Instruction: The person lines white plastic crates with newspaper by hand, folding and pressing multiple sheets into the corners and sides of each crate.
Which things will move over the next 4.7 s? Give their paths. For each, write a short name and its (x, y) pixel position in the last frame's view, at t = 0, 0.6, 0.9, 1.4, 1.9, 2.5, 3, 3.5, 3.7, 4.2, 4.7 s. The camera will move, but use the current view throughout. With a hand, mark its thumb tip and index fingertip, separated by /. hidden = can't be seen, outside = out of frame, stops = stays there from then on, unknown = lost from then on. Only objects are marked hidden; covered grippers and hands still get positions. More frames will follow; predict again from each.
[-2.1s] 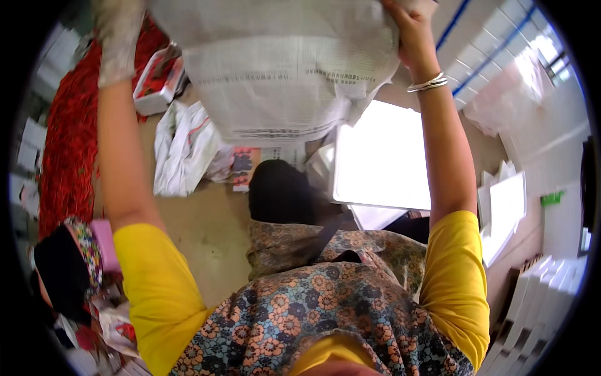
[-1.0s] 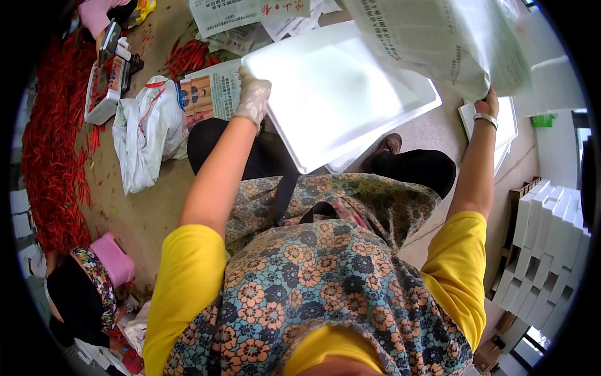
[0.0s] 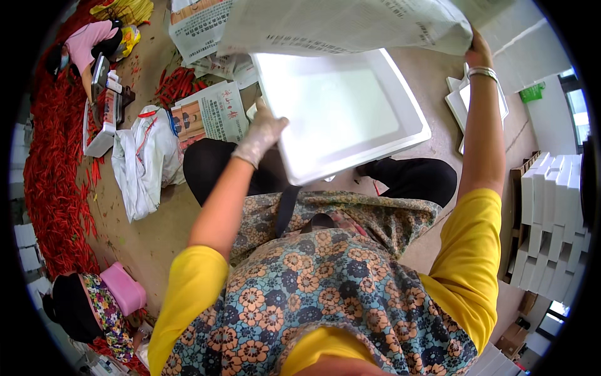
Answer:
newspaper sheet with red masthead: (352, 23) (328, 53) (300, 16) (318, 48) (308, 55) (303, 38) (293, 32) (286, 42) (282, 40) (305, 38) (308, 42)
left hand: (290, 117)/(267, 100) (251, 48)/(258, 45) outside (236, 53)/(234, 55) (292, 90)/(297, 57) (310, 77)/(306, 68) (302, 91)/(295, 81) (289, 88)/(282, 81) (288, 67)/(286, 59) (272, 52)/(275, 29) (313, 73)/(316, 59)
right hand: (463, 17)/(456, 16) outside outside (398, 18)/(389, 10) (414, 36)/(407, 26) (338, 78)/(330, 64) (332, 54)/(336, 34) (326, 58)/(332, 37) (324, 60)/(325, 45) (374, 56)/(373, 41) (361, 45)/(361, 31)

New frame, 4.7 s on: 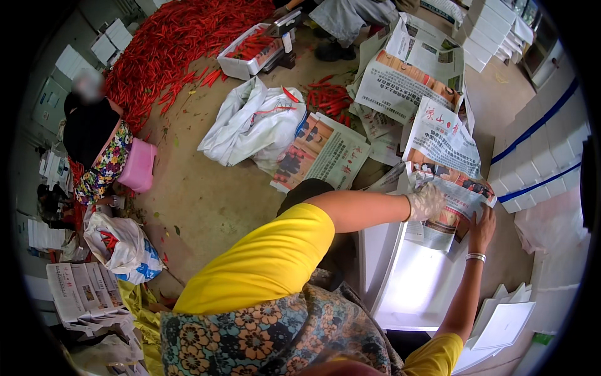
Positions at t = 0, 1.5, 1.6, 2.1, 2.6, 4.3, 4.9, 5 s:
newspaper sheet with red masthead: (447, 179) (442, 180) (445, 181) (455, 195) (452, 191) (462, 201) stops
newspaper sheet with red masthead: (319, 155) (319, 155) (319, 155) (319, 155) (319, 155) (324, 163) (303, 140) (298, 143)
left hand: (429, 205)/(440, 196) (420, 180)/(423, 172) (422, 178)/(426, 168) (433, 180)/(445, 171) (423, 195)/(425, 188) (347, 177)/(342, 175) (311, 127)/(311, 111) (298, 129)/(299, 110)
right hand: (475, 216)/(484, 205) (469, 209)/(489, 192) (472, 207)/(494, 191) (475, 221)/(496, 209) (481, 212)/(499, 199) (449, 253)/(463, 236) (263, 273)/(238, 243) (236, 301)/(209, 270)

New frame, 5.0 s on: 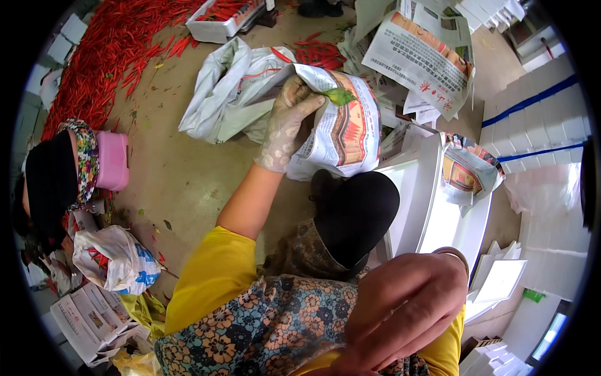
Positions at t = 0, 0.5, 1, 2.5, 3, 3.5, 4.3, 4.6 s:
newspaper sheet with green and pink photos: (336, 122) (314, 132) (282, 135) (305, 144) (300, 154) (289, 159) (283, 151) (308, 179)
newspaper sheet with red masthead: (319, 115) (265, 96) (248, 141) (230, 151) (228, 158) (235, 167) (234, 160) (257, 153)
left hand: (322, 99)/(319, 75) (332, 120)/(289, 79) (247, 81)/(248, 69) (249, 74)/(250, 58) (257, 68)/(263, 63) (251, 63)/(255, 63) (253, 74)/(252, 61) (266, 88)/(278, 54)
right hand: (384, 360)/(351, 352) (318, 95)/(331, 91) (300, 112)/(310, 109) (316, 98)/(323, 86) (303, 106)/(318, 104) (293, 104)/(276, 74) (286, 111)/(290, 101) (281, 130)/(278, 117)

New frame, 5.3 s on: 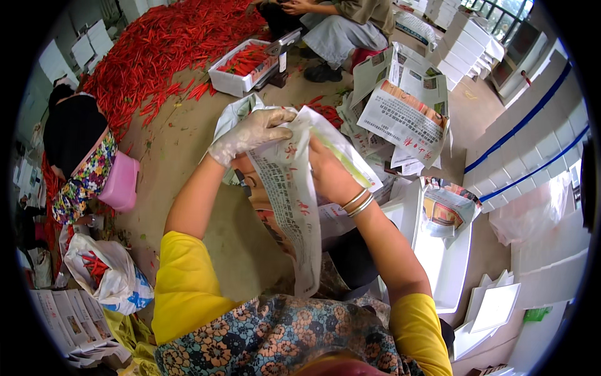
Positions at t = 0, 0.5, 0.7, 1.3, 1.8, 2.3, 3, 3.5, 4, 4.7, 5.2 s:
newspaper sheet with green and pink photos: (333, 214) (341, 176) (409, 163) (454, 263) (423, 288) (426, 291) (428, 261) (428, 250) (423, 255) (421, 253) (416, 254)
newspaper sheet with red masthead: (289, 188) (248, 117) (267, 124) (287, 198) stops
left hand: (288, 135)/(295, 118) (179, 79)/(180, 71) (193, 96)/(194, 87) (400, 134)/(410, 103) (418, 319)/(437, 291) (395, 313)/(416, 292) (394, 274)/(398, 265) (418, 284)/(413, 260) (408, 302)/(390, 286) (392, 284)/(399, 278) (377, 291)/(375, 277)
right hand: (300, 169)/(291, 148) (360, 150)/(367, 142) (449, 134)/(454, 130) (502, 312)/(502, 309) (439, 346)/(443, 347) (457, 290)/(477, 287) (450, 268)/(455, 271) (447, 257)/(450, 239) (442, 264)/(443, 259) (429, 284)/(433, 266) (416, 302)/(414, 284)

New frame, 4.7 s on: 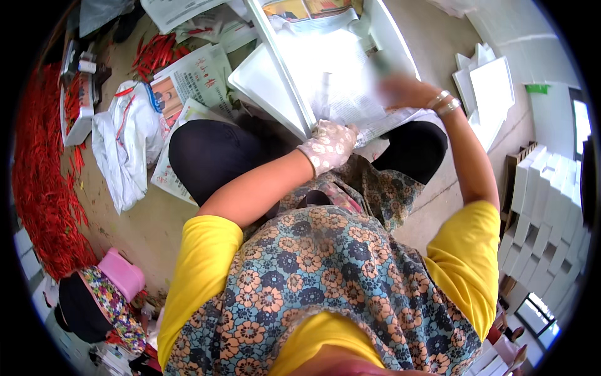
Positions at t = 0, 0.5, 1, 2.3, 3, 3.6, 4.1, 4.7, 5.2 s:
newspaper sheet with green and pink photos: (343, 89) (340, 92) (346, 87) (329, 98) stops
newspaper sheet with red masthead: (174, 155) (174, 155) (174, 155) (146, 185) (71, 175) outside (368, 32) (365, 45) (358, 52)
left hand: (339, 145)/(343, 130) (330, 162)/(317, 146) (345, 158)/(330, 133) (133, 158)/(139, 150) (83, 169)/(78, 154) unknown
right hand: (389, 112)/(379, 86) (390, 138)/(374, 117) (388, 99)/(389, 84) (195, 133)/(139, 100) unknown

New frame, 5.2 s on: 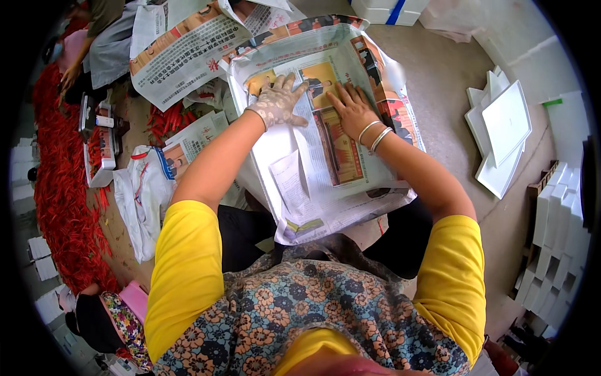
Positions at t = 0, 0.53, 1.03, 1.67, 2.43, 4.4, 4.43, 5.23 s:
white foam crate: (319, 136) (319, 136) (319, 136) (320, 130) (319, 133) (252, 254) (262, 240) (331, 122)
newspaper sheet with red masthead: (286, 45) (286, 45) (286, 45) (286, 45) (286, 45) outside outside (310, 30)
newspaper sheet with green and pink photos: (296, 193) (296, 193) (296, 193) (296, 193) (296, 193) (261, 211) (273, 202) (359, 185)
newspaper sheet with red masthead: (352, 122) (370, 120) (374, 114) (357, 116) (353, 115) (319, 112) (328, 110) (357, 103)
right hand: (341, 113)/(330, 90) (343, 103)/(350, 83) (363, 72)/(366, 52) (375, 80)/(387, 58) (400, 114)/(408, 94) (397, 89)/(420, 37) (407, 89)/(426, 41) (402, 114)/(427, 92)

